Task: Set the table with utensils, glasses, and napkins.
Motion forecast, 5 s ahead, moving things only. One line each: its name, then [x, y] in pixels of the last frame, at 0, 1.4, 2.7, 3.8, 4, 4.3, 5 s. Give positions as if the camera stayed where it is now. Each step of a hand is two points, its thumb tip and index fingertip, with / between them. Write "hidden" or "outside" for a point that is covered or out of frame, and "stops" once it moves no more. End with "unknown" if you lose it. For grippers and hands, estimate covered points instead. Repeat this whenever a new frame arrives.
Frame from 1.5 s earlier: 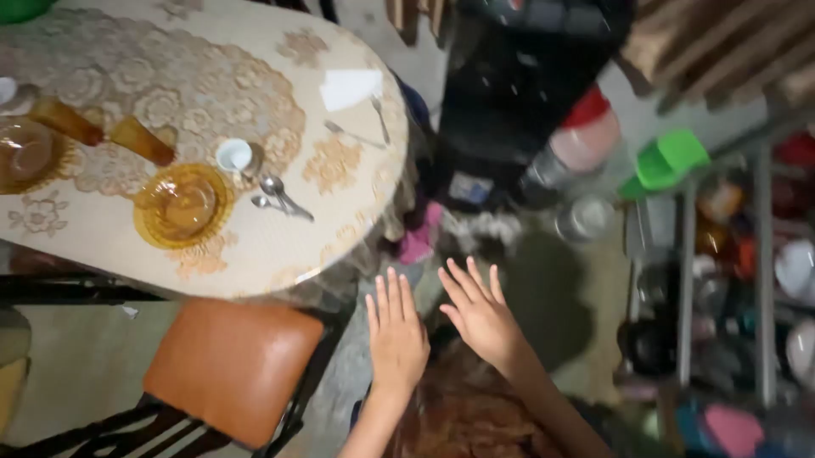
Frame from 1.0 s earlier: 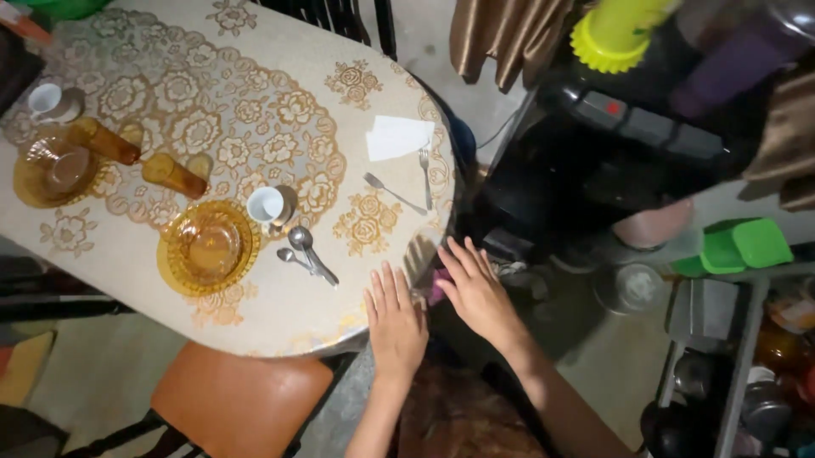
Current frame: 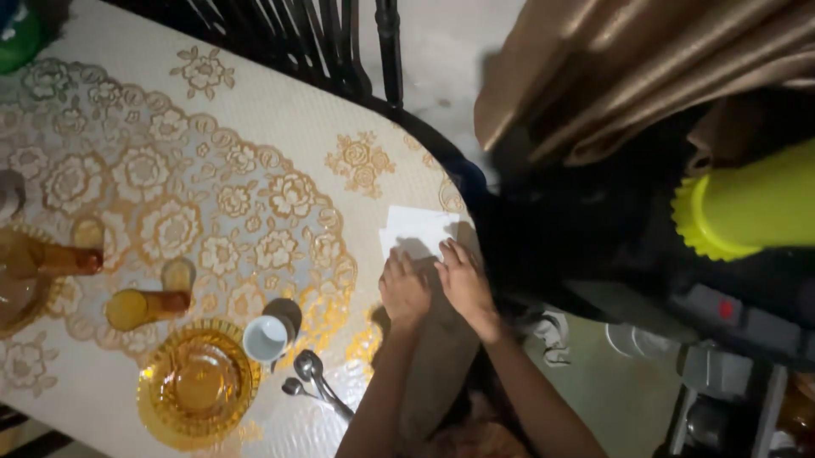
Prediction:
white folded napkin: [414, 239] [416, 238] [423, 345] [294, 436] [287, 426] [276, 426] [262, 428]
left hand: [424, 273]/[401, 251] [398, 244]/[390, 244] [404, 382]/[387, 361] outside outside outside outside
right hand: [438, 263]/[442, 244] [425, 245]/[430, 229] [448, 329]/[444, 312] [306, 428]/[292, 414] [295, 424]/[281, 409] [286, 424]/[267, 413] [268, 439]/[253, 427]

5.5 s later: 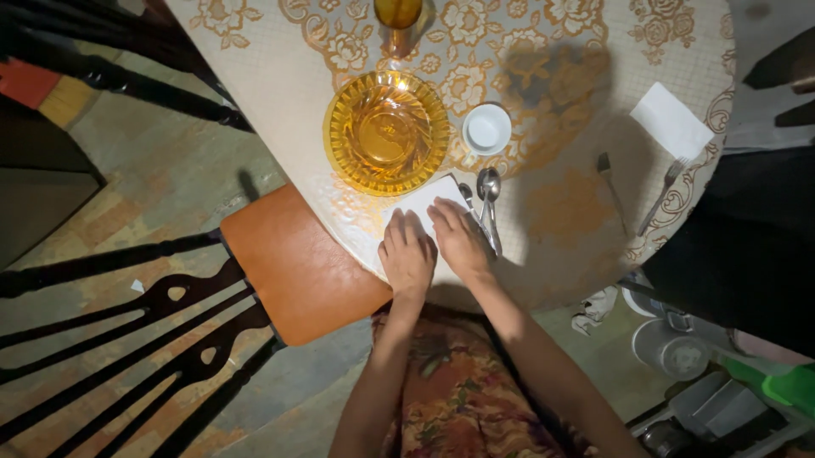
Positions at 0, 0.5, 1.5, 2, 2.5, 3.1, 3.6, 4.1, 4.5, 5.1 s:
large metal spoon: [489, 207] [489, 205] [529, 222] [530, 223] [530, 228] [540, 236] [481, 235] [423, 219] [418, 207] [413, 201]
small metal teaspoon: [470, 202] [470, 202] [519, 214] [518, 216] stops
left hand: [424, 236]/[408, 211] [485, 232]/[479, 212] [534, 242]/[534, 228] [536, 242]/[526, 235] [538, 248]/[533, 244] [530, 262]/[525, 256] [455, 257]/[445, 251] [389, 240]/[386, 233] [387, 229]/[380, 226] [378, 224]/[380, 220]
right hand: [436, 227]/[431, 210] [496, 219]/[505, 205] [524, 238]/[526, 233] [530, 236]/[534, 231] [531, 239]/[529, 234] [554, 229]/[554, 221] [509, 224]/[509, 223] [457, 208]/[461, 200] [451, 194]/[460, 182] [449, 190]/[450, 182]

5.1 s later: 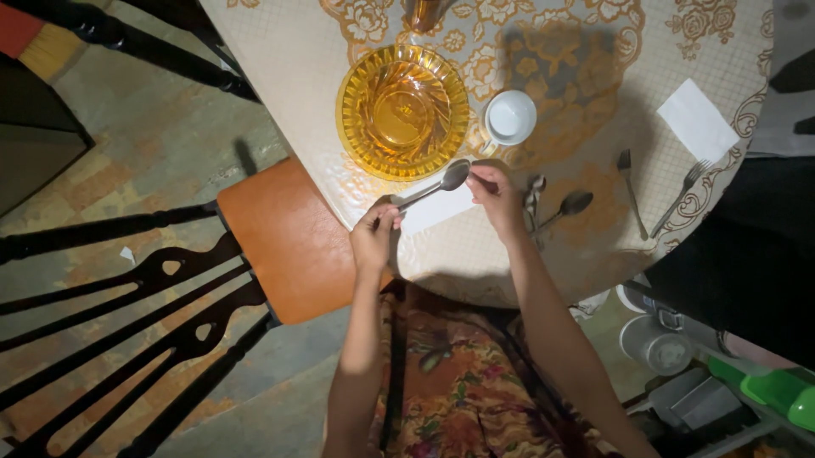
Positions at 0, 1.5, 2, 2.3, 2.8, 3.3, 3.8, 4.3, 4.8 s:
left hand: [393, 211]/[395, 207] [402, 209]/[400, 194] [402, 207]/[396, 195] [404, 208]/[397, 194] [447, 216]/[422, 183] [525, 241]/[517, 199] [633, 259]/[634, 219] [680, 228]/[680, 203] [683, 208]/[681, 195]
right hand: [469, 180]/[470, 171] [469, 170]/[474, 166] [475, 170]/[480, 166] [474, 168]/[480, 164] [455, 205]/[460, 183] [534, 224]/[544, 200] [648, 244]/[656, 228] [698, 215]/[701, 211] [671, 206]/[671, 204]

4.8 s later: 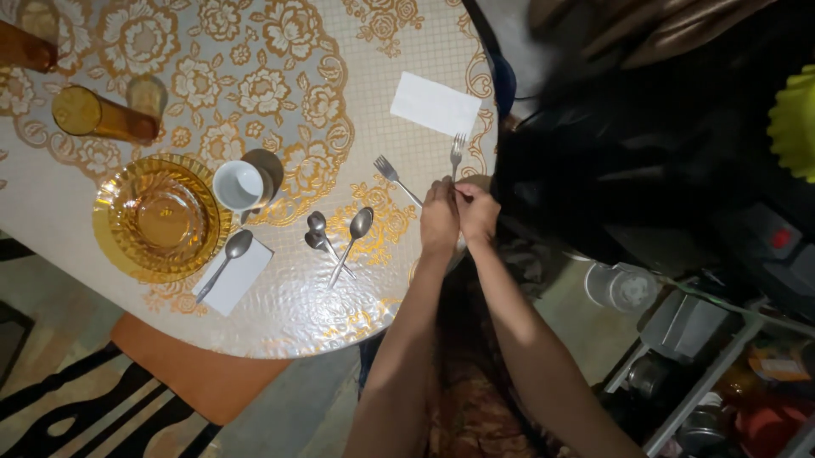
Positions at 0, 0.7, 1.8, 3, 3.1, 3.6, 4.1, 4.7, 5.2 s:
metal fork: [455, 168] [437, 174] [289, 263] [241, 282] [240, 281] [243, 278] [223, 284] stops
left hand: [449, 190]/[448, 177] [425, 207]/[428, 201] [284, 297]/[285, 284] [215, 318]/[220, 318] [215, 317]/[219, 317] [220, 315]/[225, 315] [206, 317]/[205, 306] [231, 297]/[230, 289] [237, 297]/[233, 284]
right hand: [456, 188]/[458, 184] [437, 202]/[437, 196] [294, 272]/[297, 264] [256, 279]/[262, 274] [258, 278]/[265, 273] [263, 279]/[267, 275] [267, 284]/[272, 276] [269, 278]/[272, 275] [277, 280]/[277, 276]

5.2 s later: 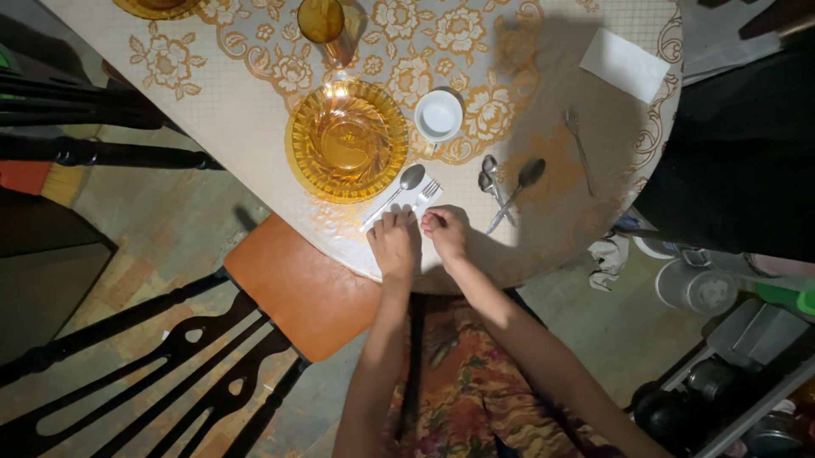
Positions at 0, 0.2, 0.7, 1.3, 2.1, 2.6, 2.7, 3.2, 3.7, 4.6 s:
small metal teaspoon: [494, 195] [494, 195] [494, 195] [494, 195] [490, 195] [492, 196] [491, 196] [486, 196] [457, 204] [399, 217]
left hand: [408, 220]/[404, 208] [410, 220]/[405, 208] [448, 220]/[435, 196] [503, 212]/[482, 191] [494, 206]/[490, 198] [489, 206]/[483, 201] [488, 204]/[483, 201] [487, 205]/[483, 202] [457, 211]/[451, 208] [381, 240]/[377, 241]
right hand: [429, 215]/[425, 212] [431, 214]/[428, 211] [448, 217]/[446, 202] [502, 207]/[507, 194] [500, 205]/[499, 199] [503, 207]/[497, 200] [504, 207]/[497, 198] [496, 210]/[493, 200] [459, 214]/[459, 208] [397, 227]/[399, 220]

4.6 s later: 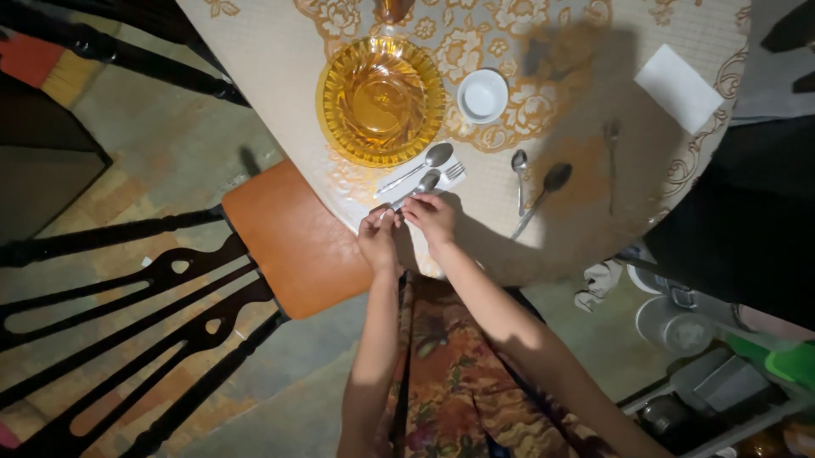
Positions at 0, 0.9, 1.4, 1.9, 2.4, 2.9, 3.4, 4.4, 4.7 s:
large metal spoon: [541, 198] [541, 198] [541, 198] [541, 198] [541, 198] [541, 198] [543, 196] [546, 217] [504, 255]
left hand: [390, 212]/[385, 211] [379, 200]/[380, 200] [377, 191]/[383, 202] [378, 202]/[367, 200] [443, 202]/[432, 178] [512, 218]/[494, 184] [560, 225]/[550, 188] [563, 226]/[556, 224] [512, 273]/[509, 264]
right hand: [409, 202]/[412, 196] [400, 201]/[404, 195] [398, 201]/[404, 196] [401, 203]/[408, 198] [449, 198]/[452, 186] [515, 215]/[519, 201] [556, 222]/[561, 211] [566, 224]/[564, 214] [528, 272]/[519, 263]

